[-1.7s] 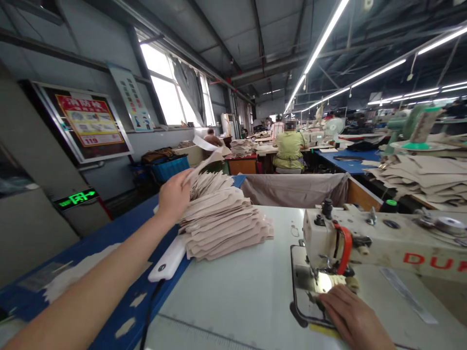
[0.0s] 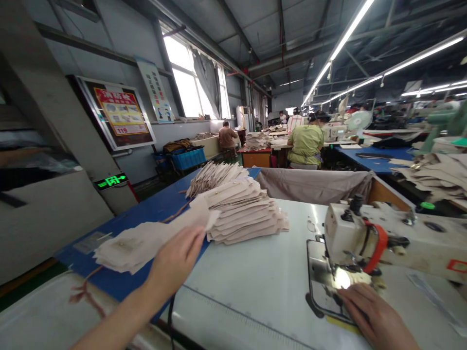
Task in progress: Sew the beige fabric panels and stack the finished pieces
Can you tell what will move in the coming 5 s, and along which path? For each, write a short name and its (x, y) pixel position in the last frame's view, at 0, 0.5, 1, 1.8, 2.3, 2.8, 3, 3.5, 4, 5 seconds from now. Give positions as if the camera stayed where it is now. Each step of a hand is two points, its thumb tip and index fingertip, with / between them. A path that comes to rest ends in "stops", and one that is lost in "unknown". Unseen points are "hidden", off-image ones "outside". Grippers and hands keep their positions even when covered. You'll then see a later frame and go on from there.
beige fabric panel with zipper: (157, 236) (260, 280) (261, 279) (261, 264) (262, 264) (261, 265) (261, 266) (267, 269) (271, 276) (267, 277)
white satin label: hidden hidden hidden hidden hidden hidden hidden (453, 299) (350, 312) (323, 280)
left hand: (201, 239)/(202, 235) (301, 274)/(297, 292) (303, 307)/(306, 281) (306, 298)/(308, 272) (308, 298)/(308, 271) (308, 297)/(309, 272) (307, 297)/(308, 271) (309, 296)/(312, 271) (338, 319)/(352, 322) (310, 277)/(319, 280)
right hand: (343, 303)/(337, 296) (332, 304)/(324, 306) (318, 326)/(309, 302) (449, 304)/(443, 310) (432, 294)/(441, 300) (438, 291)/(448, 301) (458, 295)/(454, 300) outside (350, 318)/(349, 301) (340, 320)/(326, 309)

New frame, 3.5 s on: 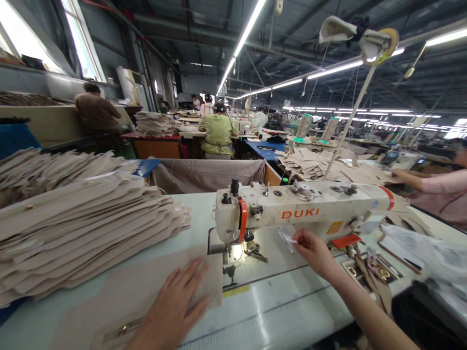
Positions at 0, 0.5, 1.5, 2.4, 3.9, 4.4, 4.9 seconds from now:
beige fabric panel with zipper: (139, 303) (130, 319) (138, 315) (140, 310) (158, 294) (164, 288) (165, 285)
white satin label: (290, 240) (229, 295) (217, 273) (223, 281) (198, 264) (202, 258) (203, 257)
left hand: (205, 296)/(210, 268) (215, 313)/(229, 303) (203, 278)/(214, 274) (209, 281)/(219, 284) (224, 273)/(231, 266) (225, 266)/(232, 261) (225, 266)/(233, 259)
right hand: (296, 246)/(295, 245) (227, 302)/(232, 282) (228, 302)/(217, 301) (221, 322)/(211, 310) (235, 268)/(233, 270) (234, 264)/(235, 270) (234, 263)/(235, 270)

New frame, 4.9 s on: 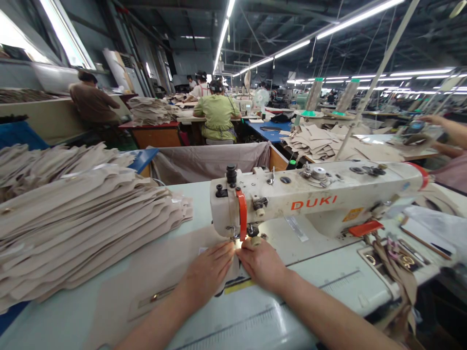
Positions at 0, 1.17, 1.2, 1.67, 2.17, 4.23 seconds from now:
beige fabric panel with zipper: (164, 284) (135, 324) (133, 327) (136, 328) hidden outside
white satin label: (204, 251) (188, 276) (187, 278) (201, 279) hidden hidden
left hand: (228, 260)/(237, 251) (211, 291)/(224, 276) (210, 292)/(225, 277) outside/(190, 303) unknown
right hand: (238, 256)/(240, 261) (233, 277)/(229, 280) (232, 280)/(228, 282) (237, 280)/(233, 286) (237, 284)/(228, 289) (235, 294)/(231, 289)

